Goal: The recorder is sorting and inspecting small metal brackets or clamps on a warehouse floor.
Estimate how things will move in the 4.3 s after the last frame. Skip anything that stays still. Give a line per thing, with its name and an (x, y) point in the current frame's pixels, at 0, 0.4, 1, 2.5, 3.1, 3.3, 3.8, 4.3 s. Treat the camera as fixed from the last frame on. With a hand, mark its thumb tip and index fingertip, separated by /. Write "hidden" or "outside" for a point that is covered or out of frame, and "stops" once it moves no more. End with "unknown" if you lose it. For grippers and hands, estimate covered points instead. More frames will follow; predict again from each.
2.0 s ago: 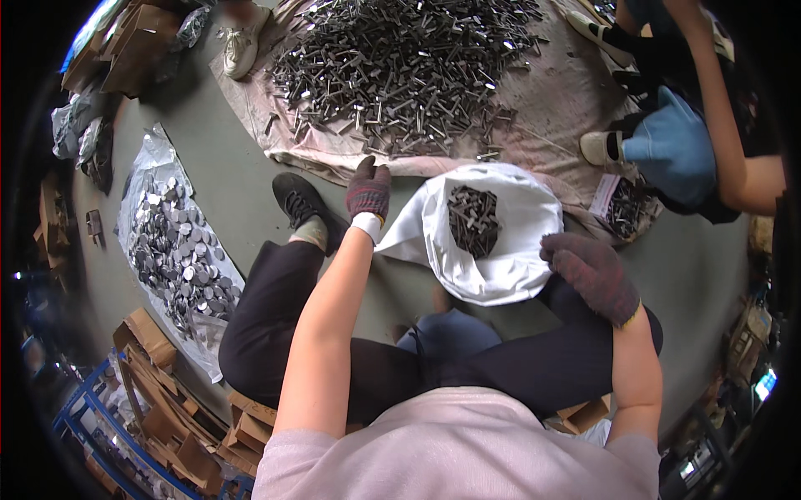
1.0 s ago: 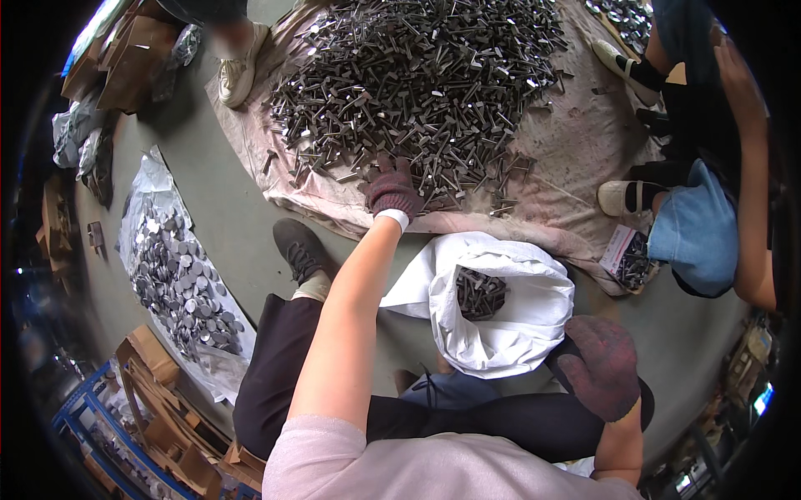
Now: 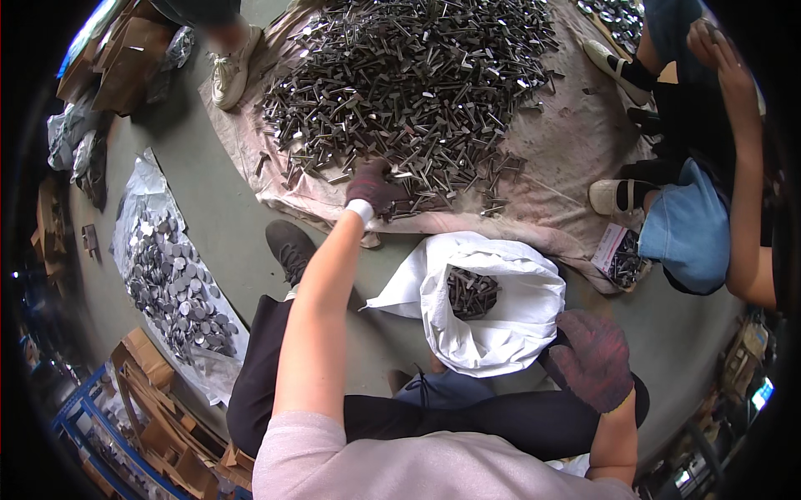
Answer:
handful of metal T-bolts: (379, 177) (375, 177) (375, 161) (426, 380) (412, 391) (418, 396) (425, 410) (426, 412)
left hand: (397, 195)/(383, 167) (365, 154)/(376, 153) (342, 154)/(370, 113) (406, 372)/(423, 332) (367, 373)/(431, 342) (374, 377)/(427, 346) (374, 382)/(445, 364) (375, 385)/(445, 368)
right hand: (557, 353)/(564, 319) (557, 353)/(565, 319) (552, 355)/(559, 324) (449, 396)/(457, 380) (425, 435)/(427, 431) (451, 428)/(451, 425) (453, 430)/(451, 430) (472, 421)/(473, 421)

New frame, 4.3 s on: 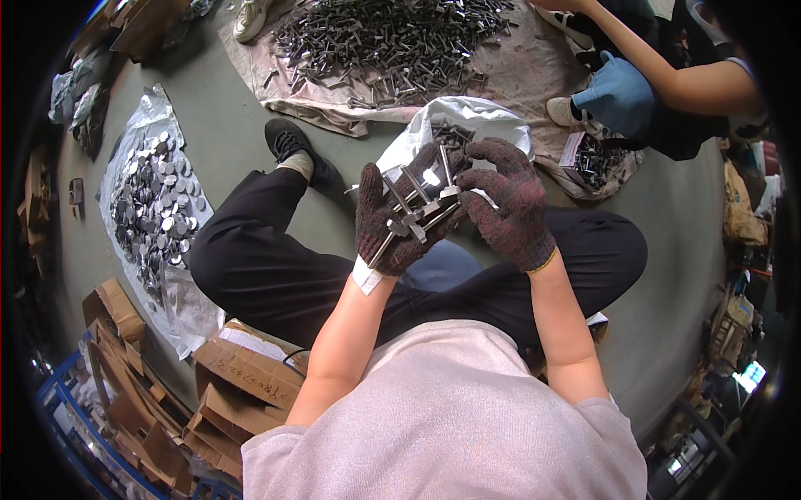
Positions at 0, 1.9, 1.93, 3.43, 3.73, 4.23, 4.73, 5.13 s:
handful of metal T-bolts: (418, 209) (422, 227) (421, 227) (413, 208) (415, 206) (407, 202) (421, 169) (429, 192)
left hand: (368, 164)/(433, 146) (374, 175)/(450, 174) (372, 176)/(448, 173) (379, 182)/(425, 166) (392, 182)/(425, 165) (367, 178)/(415, 157) (366, 142)/(373, 126) (311, 173)/(341, 163)
right hand: (468, 196)/(469, 178) (456, 211)/(443, 190) (455, 210)/(443, 189) (453, 202)/(449, 178) (473, 187)/(473, 166) (429, 180)/(452, 150) (468, 142)/(412, 130) (489, 158)/(419, 149)

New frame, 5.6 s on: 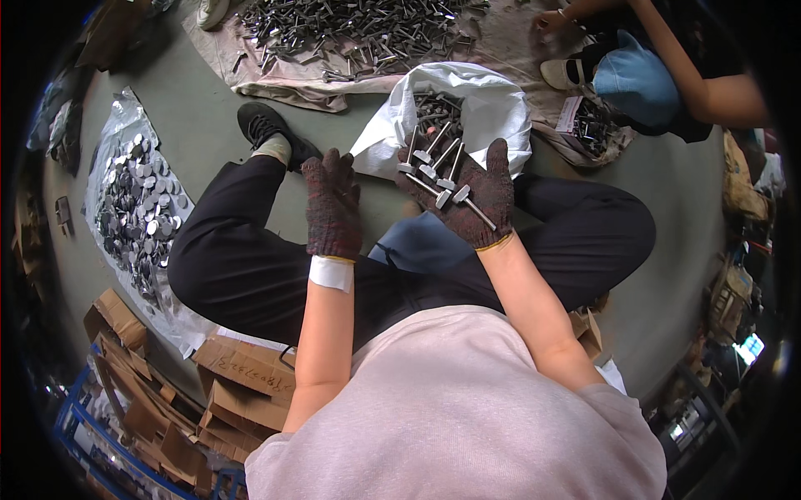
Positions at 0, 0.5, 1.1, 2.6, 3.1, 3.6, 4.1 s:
handful of metal T-bolts: (437, 174) (464, 160) hidden hidden hidden hidden hidden
handful of metal T-bolts: hidden hidden hidden hidden (354, 50) (345, 34) (343, 31)
left hand: (302, 161)/(336, 151) (305, 161)/(336, 154) (314, 104)/(323, 104) (389, 74)/(379, 54) (351, 30)/(354, 29) (317, 23)/(333, 8) (307, 25)/(336, 4)
right hand: (506, 139)/(431, 130) (535, 135)/(464, 117) (545, 95)/(518, 99) (508, 134)/(499, 103) (506, 137)/(500, 112) (504, 141)/(499, 116) (503, 146)/(497, 123)

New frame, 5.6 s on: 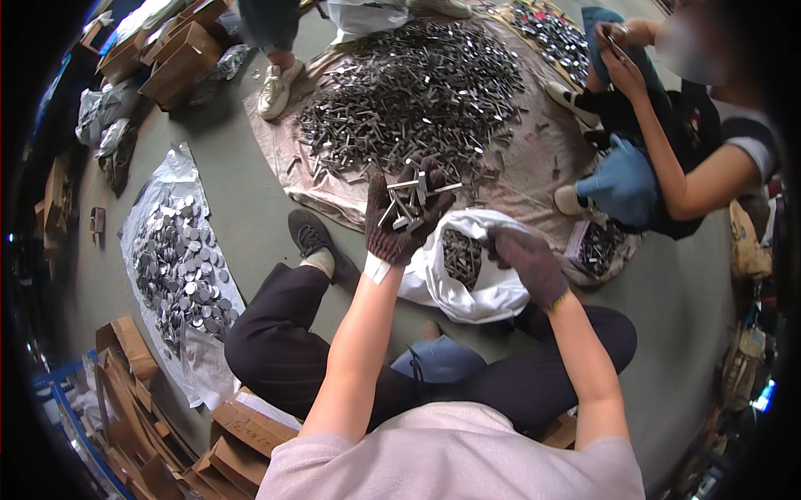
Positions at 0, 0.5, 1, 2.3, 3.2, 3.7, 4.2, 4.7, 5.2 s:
handful of metal T-bolts: (411, 200) (440, 316) (423, 319) (421, 334) (412, 333) (415, 329) (446, 290) (444, 313) (449, 315)
left hand: (372, 172)/(414, 154) (402, 279)/(460, 264) (391, 293)/(443, 273) (396, 299)/(445, 275) (383, 301)/(429, 277) (386, 297)/(429, 273) (417, 277)/(402, 252) (357, 291)/(380, 282) (381, 297)/(404, 295)
right hand: (496, 243)/(488, 234) (470, 275)/(455, 267) (436, 372)/(431, 346) (469, 322)/(473, 307) (460, 335)/(470, 330) (462, 318)/(475, 295) (464, 269)/(423, 256) (495, 282)/(438, 269) (499, 284)/(444, 275)

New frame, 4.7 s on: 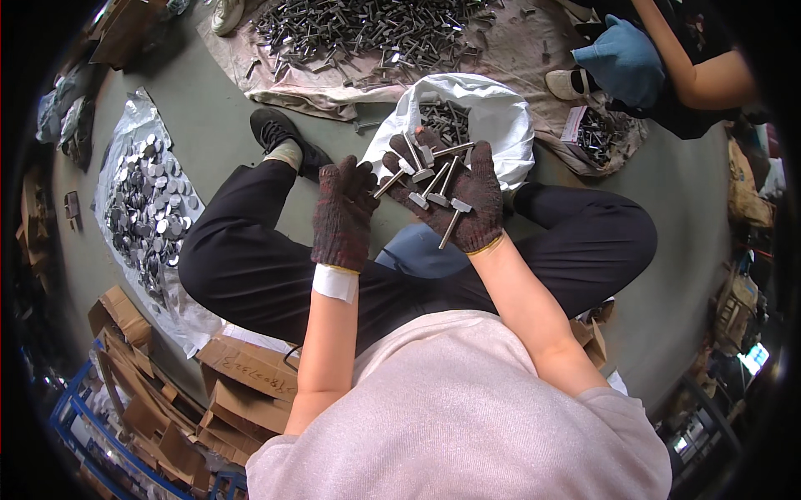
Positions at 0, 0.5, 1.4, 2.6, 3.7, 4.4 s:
handful of metal T-bolts: (431, 179) (436, 183) (442, 186) (448, 187) hidden hidden
left hand: (325, 167)/(353, 159) (355, 174)/(383, 173) (380, 183)/(403, 184) (398, 185)/(419, 191) (494, 196)/(491, 201) (392, 147)/(402, 160)
right hand: (489, 139)/(418, 127) (495, 145)/(427, 136) (504, 149)/(432, 140) (509, 153)/(441, 141) (546, 161)/(535, 165) (493, 128)/(493, 129)

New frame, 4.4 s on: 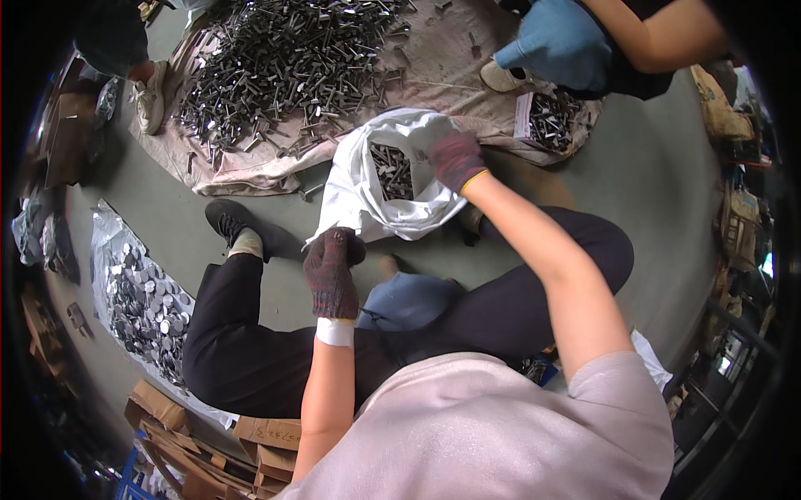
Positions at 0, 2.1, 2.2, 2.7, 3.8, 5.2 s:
single metal T-bolt: (312, 191) (312, 191) (312, 191) (288, 171) (408, 245) hidden
left hand: (333, 229)/(348, 234) (311, 197)/(305, 194) (311, 197)/(306, 193) (288, 173)/(294, 177) (318, 266)/(315, 259) (296, 191)/(289, 190)
right hand: (442, 151)/(442, 151) (486, 176)/(492, 162) (494, 179)/(499, 159) (469, 175)/(465, 148) (402, 220)/(400, 227) (439, 220)/(423, 181)

